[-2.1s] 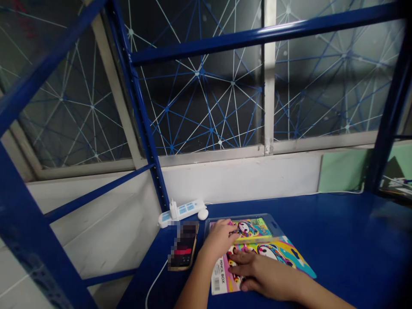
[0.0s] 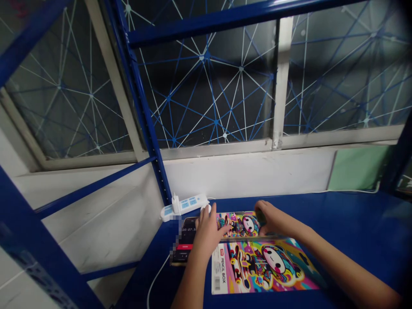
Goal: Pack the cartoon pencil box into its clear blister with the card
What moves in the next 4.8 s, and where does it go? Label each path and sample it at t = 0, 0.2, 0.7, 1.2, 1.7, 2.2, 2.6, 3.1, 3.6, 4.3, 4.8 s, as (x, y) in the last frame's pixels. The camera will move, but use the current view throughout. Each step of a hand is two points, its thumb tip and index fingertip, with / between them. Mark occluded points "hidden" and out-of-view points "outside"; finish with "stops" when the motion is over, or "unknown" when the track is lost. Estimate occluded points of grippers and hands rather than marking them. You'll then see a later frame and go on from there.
green cartoon pencil box: (239, 225) (240, 219) (261, 269) (263, 271) (270, 273) (270, 272) (270, 270) (268, 270) (267, 270) (271, 269) (265, 267)
left hand: (229, 227)/(217, 206) (224, 223)/(221, 212) (226, 288)/(229, 254) (232, 301)/(227, 250) (236, 302)/(219, 244) (238, 292)/(219, 245) (235, 277)/(227, 254) (236, 292)/(223, 250) outside/(228, 250) (241, 300)/(227, 245) (224, 283)/(227, 257)
right hand: (262, 233)/(256, 214) (262, 223)/(255, 212) (304, 297)/(288, 276) (305, 305)/(290, 281) (310, 276)/(296, 258) (308, 269)/(295, 251) (303, 285)/(293, 251) (301, 261)/(296, 246) (295, 262)/(293, 246) (264, 250)/(259, 252) (286, 282)/(275, 272)

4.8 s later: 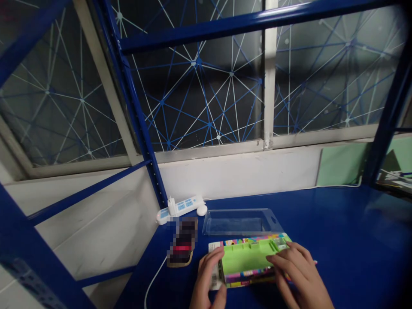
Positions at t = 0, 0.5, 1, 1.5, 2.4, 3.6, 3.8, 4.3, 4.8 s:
green cartoon pencil box: (257, 260) (266, 265) (267, 267) (262, 262) (262, 264) (235, 215) (237, 217) (240, 218) (241, 220)
left hand: (219, 280)/(222, 254) (227, 293)/(229, 260) (214, 268)/(216, 248) (224, 271)/(217, 246) (220, 277)/(212, 247) (215, 221)/(207, 213) (215, 223)/(208, 217) (220, 223)/(212, 220) (223, 226)/(215, 221)
right hand: (277, 273)/(267, 264) (317, 302)/(300, 250) (307, 274)/(296, 249) (296, 262)/(291, 247) (296, 266)/(295, 241) (256, 221)/(256, 211) (256, 224)/(257, 213) (260, 225)/(262, 213) (261, 224)/(264, 212)

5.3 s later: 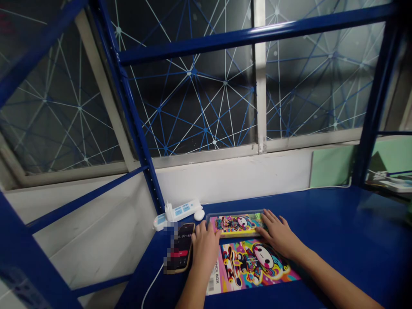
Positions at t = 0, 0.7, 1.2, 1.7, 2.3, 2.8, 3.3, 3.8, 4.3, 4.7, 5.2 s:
green cartoon pencil box: (236, 225) (240, 233) stops
colorful cartoon backing card: (253, 264) (260, 261) (271, 286) (315, 238) (314, 234) (321, 234) (319, 233) (313, 231) stops
left hand: (218, 231)/(213, 224) (241, 226)/(238, 217) (238, 225)/(235, 217) (244, 231)/(245, 227) (260, 241)/(261, 234) (259, 242)/(261, 234) (262, 237)/(264, 229) (265, 231)/(263, 225) (268, 237)/(267, 228) (282, 255)/(274, 246) (281, 255)/(277, 250)
right hand: (258, 227)/(259, 215) (252, 284)/(243, 249) (248, 261)/(255, 259) (283, 218)/(296, 230) (286, 220)/(291, 222) (292, 219)/(297, 222) (286, 219)/(290, 222) (272, 224)/(273, 224) (269, 221)/(270, 220) stops

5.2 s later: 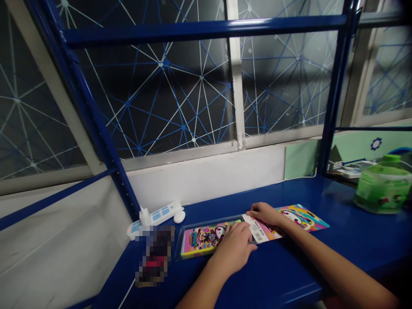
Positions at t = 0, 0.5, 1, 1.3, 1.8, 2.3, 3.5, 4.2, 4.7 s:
green cartoon pencil box: (214, 239) (214, 239) (214, 239) (203, 240) (208, 240) (235, 231) hidden (219, 218) (225, 250)
colorful cartoon backing card: (285, 223) (282, 225) (275, 225) (255, 228) (252, 226) (280, 220) (256, 227) (224, 228) (232, 260)
clear plastic blister: (218, 238) (218, 238) (218, 238) (204, 238) (208, 241) (235, 231) (247, 239) (219, 220) (227, 251)
left hand: (257, 249)/(253, 244) (228, 222)/(225, 217) (220, 223)/(214, 216) (216, 218)/(212, 211) (195, 205)/(196, 203) (205, 209)/(211, 208) (217, 221)/(214, 222) (189, 235)/(190, 242) (193, 277)/(188, 254)
right hand: (248, 216)/(249, 213) (244, 217)/(245, 214) (238, 216)/(239, 211) (217, 223)/(218, 216) (217, 225)/(218, 217) (240, 216)/(240, 209) (269, 209)/(273, 215) (256, 217)/(260, 219) (266, 247)/(264, 232)

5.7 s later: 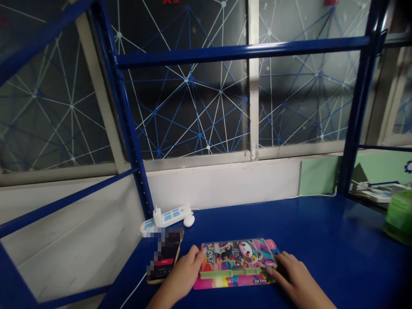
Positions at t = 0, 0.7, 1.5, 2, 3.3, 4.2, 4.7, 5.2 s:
green cartoon pencil box: (236, 258) (238, 247) hidden hidden (227, 252) (229, 238) stops
colorful cartoon backing card: (238, 270) (240, 234) (241, 253) (242, 254) (292, 238) (304, 239) (242, 272) (239, 264)
clear plastic blister: (238, 260) (237, 240) hidden hidden (231, 245) (228, 229) stops
left hand: (203, 251)/(202, 264) (205, 254)/(203, 250) (194, 262)/(194, 279) (198, 260)/(198, 266) (219, 268)/(224, 251) (224, 236)/(230, 240) (224, 242)/(226, 235) (226, 241)/(221, 227)
right hand: (268, 268)/(272, 271) (267, 262)/(271, 253) (278, 260)/(276, 254) (279, 260)/(281, 250) (274, 258)/(256, 250) (293, 260)/(279, 248) (219, 306)/(212, 296) unknown

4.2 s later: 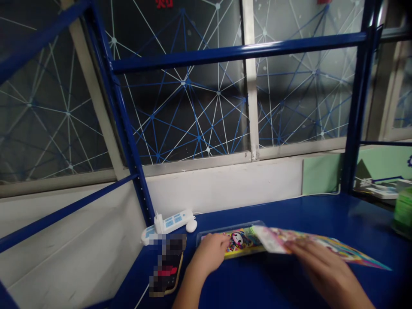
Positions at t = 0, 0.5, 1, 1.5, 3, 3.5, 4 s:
green cartoon pencil box: (233, 243) (233, 243) (233, 243) (232, 241) (243, 242) (247, 262) (250, 285)
colorful cartoon backing card: (315, 246) (251, 283) (248, 277) stops
left hand: (228, 242)/(234, 245) (228, 248)/(230, 240) (231, 246)/(225, 231) (230, 244)/(221, 227) (223, 252)/(218, 228) unknown
right hand: (302, 265)/(286, 252) outside/(218, 306) unknown

